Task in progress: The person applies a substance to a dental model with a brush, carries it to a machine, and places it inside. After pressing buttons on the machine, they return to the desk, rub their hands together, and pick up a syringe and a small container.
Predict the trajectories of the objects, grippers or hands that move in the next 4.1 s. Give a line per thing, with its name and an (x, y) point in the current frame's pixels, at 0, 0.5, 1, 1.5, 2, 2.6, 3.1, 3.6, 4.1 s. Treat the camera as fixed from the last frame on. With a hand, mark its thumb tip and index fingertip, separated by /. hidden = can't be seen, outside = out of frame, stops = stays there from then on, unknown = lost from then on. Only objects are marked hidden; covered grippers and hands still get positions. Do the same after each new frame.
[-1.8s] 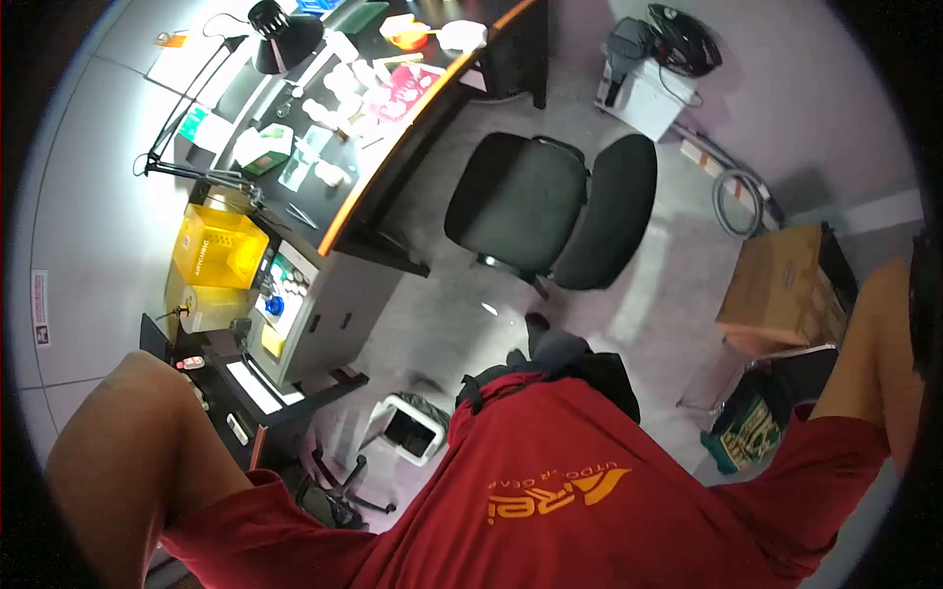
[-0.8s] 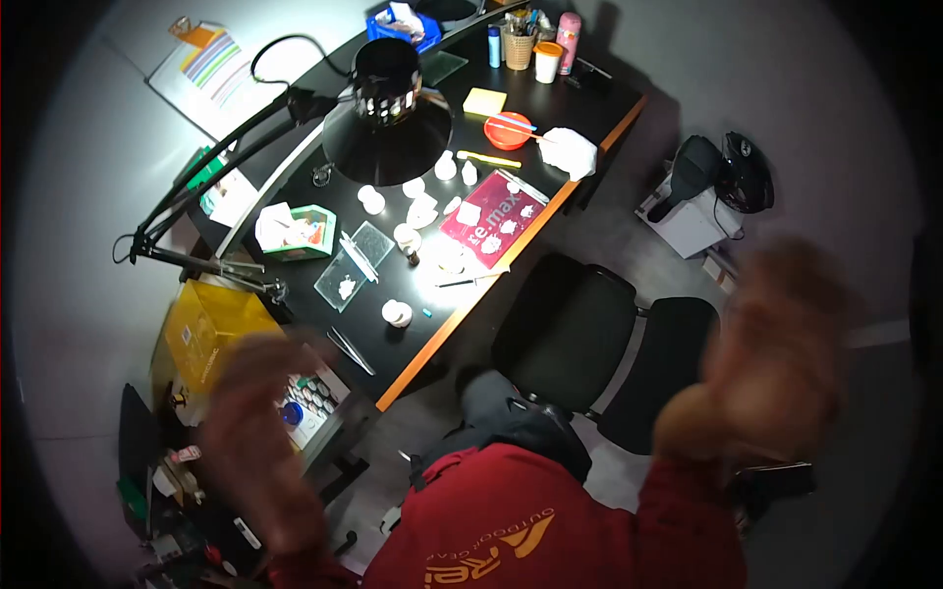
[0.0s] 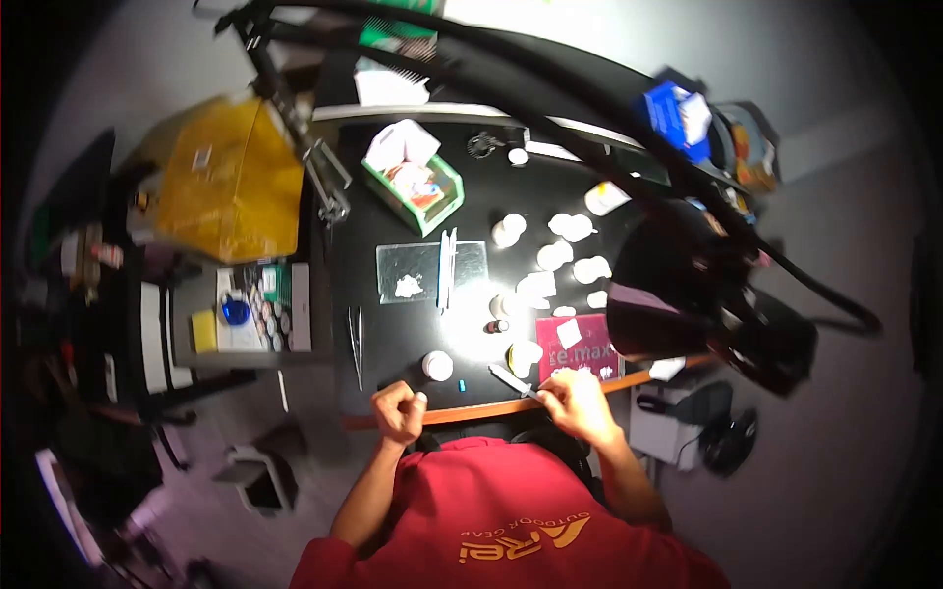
green plastic bin with packets and tissue: (414, 183) (414, 183) (414, 183) (414, 183) (414, 183) (414, 183) (412, 186) (459, 200) (512, 79)
left hand: (419, 394)/(405, 409) (411, 402)/(410, 404) (414, 416)/(404, 411) (492, 407)/(490, 411) stops
right hand: (545, 393)/(547, 391) (539, 383)/(532, 376) (610, 429)/(612, 427) (634, 393)/(635, 392) (574, 342)/(573, 334) (543, 292)/(541, 281) (448, 189)/(457, 177) (516, 191)/(520, 175) (540, 88)/(550, 83)

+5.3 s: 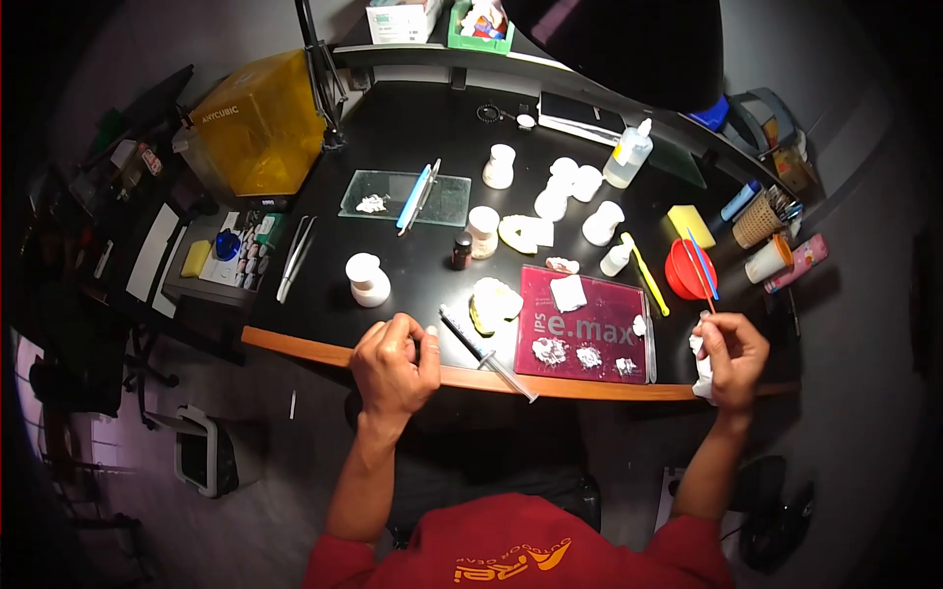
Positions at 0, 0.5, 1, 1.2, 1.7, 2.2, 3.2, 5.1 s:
right hand: (707, 324)/(705, 319) (694, 344)/(692, 342) (694, 340)/(691, 342) stops

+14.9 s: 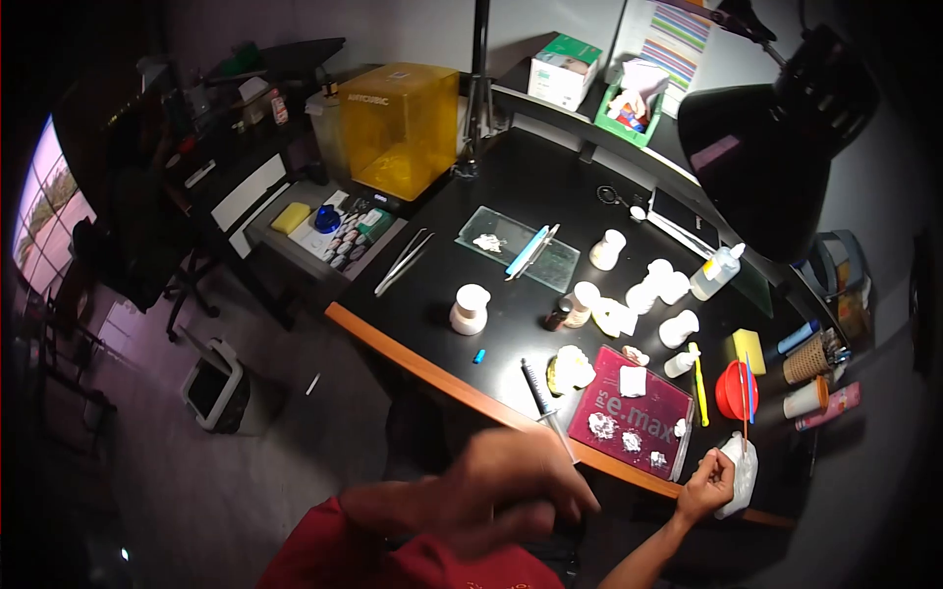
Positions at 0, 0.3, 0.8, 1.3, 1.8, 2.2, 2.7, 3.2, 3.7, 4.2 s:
left hand: (557, 518)/(574, 503) outside outside outside outside outside outside outside outside outside

